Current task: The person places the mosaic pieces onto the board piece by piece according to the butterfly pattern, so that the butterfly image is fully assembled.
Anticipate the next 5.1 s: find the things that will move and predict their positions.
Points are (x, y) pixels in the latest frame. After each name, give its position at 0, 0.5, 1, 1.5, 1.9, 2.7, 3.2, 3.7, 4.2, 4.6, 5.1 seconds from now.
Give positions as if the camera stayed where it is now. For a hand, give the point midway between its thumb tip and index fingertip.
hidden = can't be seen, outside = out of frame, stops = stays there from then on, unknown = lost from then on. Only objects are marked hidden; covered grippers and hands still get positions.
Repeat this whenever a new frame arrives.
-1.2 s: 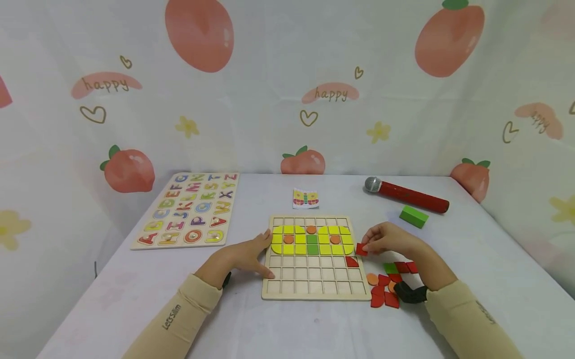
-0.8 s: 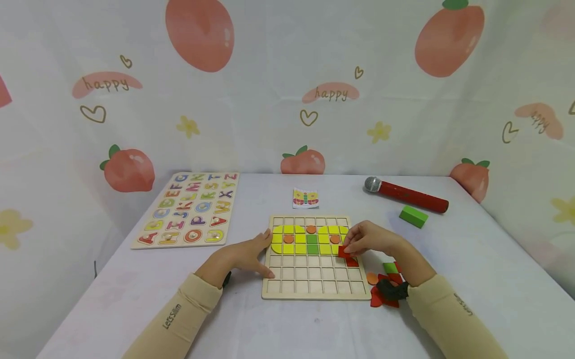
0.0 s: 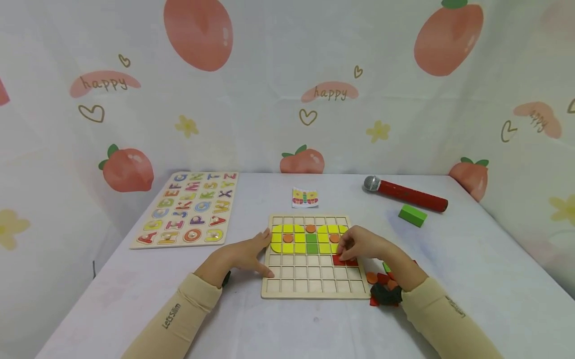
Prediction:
red square tile: (413, 266) (413, 266) (413, 266) (412, 264) (409, 260) (351, 251) (327, 255) (326, 260) stops
right hand: (337, 258) (372, 260) (408, 263) (410, 268) (408, 260) (348, 247) (326, 251) (324, 257) (345, 260) (375, 261) (385, 268)

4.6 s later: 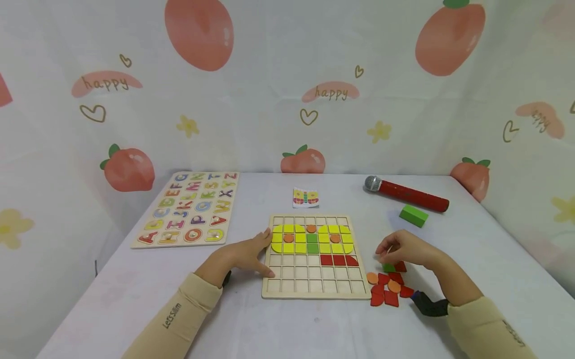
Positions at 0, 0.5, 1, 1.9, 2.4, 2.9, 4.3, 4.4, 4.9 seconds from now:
green square tile: (388, 267) (388, 265) (387, 262) (337, 248) (316, 255) (314, 259) stops
right hand: (375, 261) (386, 268) (383, 262) (334, 245) (314, 253) (311, 259) (397, 265) (398, 266) (400, 268)

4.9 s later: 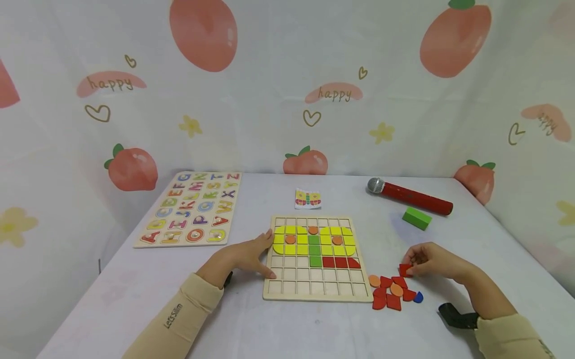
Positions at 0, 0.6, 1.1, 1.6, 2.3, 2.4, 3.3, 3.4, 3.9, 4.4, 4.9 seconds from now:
red square tile: (405, 269) (378, 255) (339, 245) (307, 252) (303, 261) stops
right hand: (403, 271) (375, 253) (336, 244) (306, 250) (301, 258) (301, 259) (330, 256) (336, 256) (369, 269) (386, 293) (390, 303)

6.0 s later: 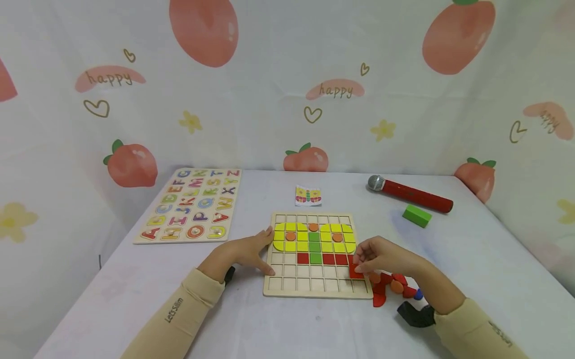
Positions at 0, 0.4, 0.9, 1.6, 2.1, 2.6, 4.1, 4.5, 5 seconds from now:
red square tile: (357, 271) (323, 256) (292, 253) (291, 257) stops
red quarter-circle tile: (379, 289) hidden hidden hidden hidden hidden (379, 289) (381, 289) (353, 264)
right hand: (353, 269) (320, 255) (290, 251) (288, 257) (289, 257) (329, 253) (378, 291) (381, 291) (351, 265)

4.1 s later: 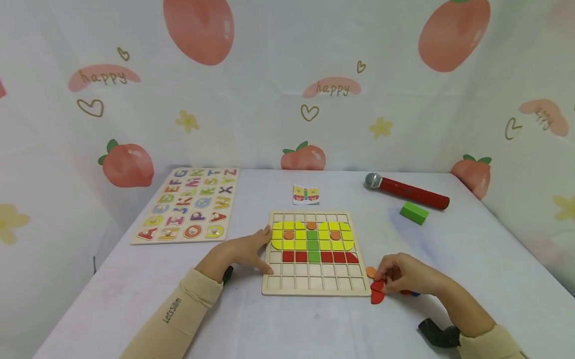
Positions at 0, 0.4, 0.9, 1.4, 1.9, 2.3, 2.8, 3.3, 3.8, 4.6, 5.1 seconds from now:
red quarter-circle tile: (377, 286) (379, 287) (351, 262) (297, 253) (277, 256) stops
red quarter-circle tile: (384, 276) (384, 276) (384, 276) (384, 276) (384, 276) (384, 276) (384, 276) (384, 276) (384, 276) (381, 275) (367, 269)
right hand: (376, 288) (379, 288) (349, 263) (295, 253) (274, 255) (273, 257) (278, 255) (336, 254) (371, 272) (377, 276) (363, 268)

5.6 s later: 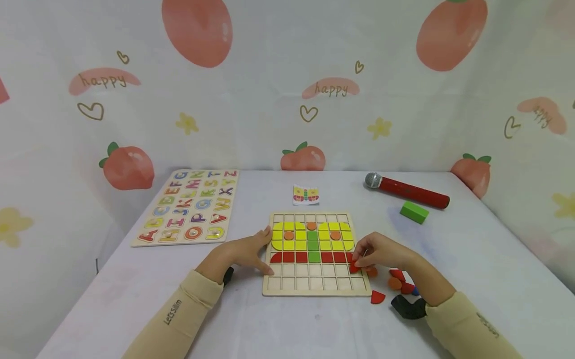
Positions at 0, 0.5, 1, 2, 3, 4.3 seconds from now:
orange round tile: (372, 272) (372, 272) (372, 272) (364, 261) (343, 268) (341, 270)
right hand: (352, 265) (351, 268) (367, 267) (360, 261) (340, 267) (372, 298)

